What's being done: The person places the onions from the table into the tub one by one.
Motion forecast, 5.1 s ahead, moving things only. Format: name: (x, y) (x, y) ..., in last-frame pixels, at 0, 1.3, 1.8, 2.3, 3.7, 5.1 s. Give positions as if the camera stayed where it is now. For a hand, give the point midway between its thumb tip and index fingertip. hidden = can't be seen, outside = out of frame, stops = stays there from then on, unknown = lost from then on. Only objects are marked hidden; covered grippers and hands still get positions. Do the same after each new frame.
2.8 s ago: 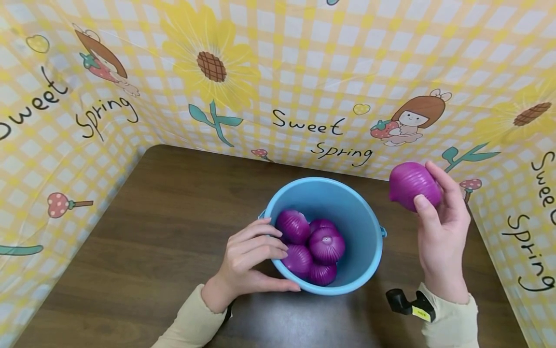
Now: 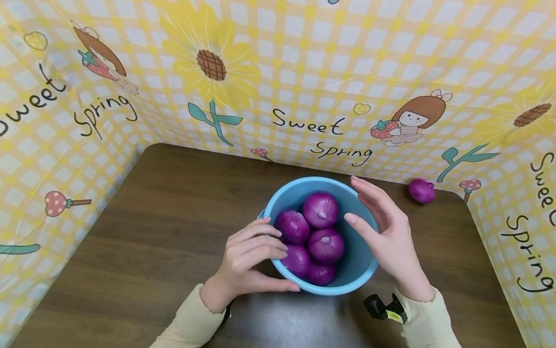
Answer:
right hand: (341, 199) (360, 195) (369, 192) (386, 188) (450, 164) (438, 185)

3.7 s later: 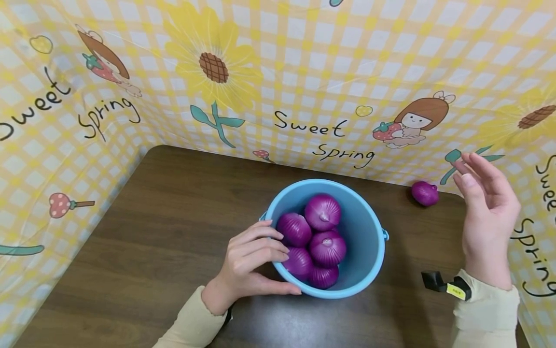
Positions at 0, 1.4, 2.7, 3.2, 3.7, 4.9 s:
purple onion: (425, 193) (425, 193) (425, 194) (426, 194) (428, 194) (448, 175)
right hand: (454, 166) (441, 187) (419, 188) (418, 190) (420, 191) (439, 173)

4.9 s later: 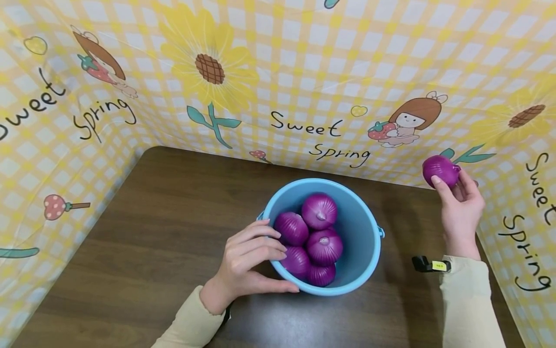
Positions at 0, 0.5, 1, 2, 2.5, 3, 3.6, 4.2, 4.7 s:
purple onion: (440, 172) (440, 170) (435, 169) (427, 168) (422, 170) (418, 173) (411, 177) (393, 186) (383, 194)
right hand: (433, 172) (433, 171) (429, 170) (421, 170) (418, 171) (415, 173) (408, 179) (391, 189) (381, 197)

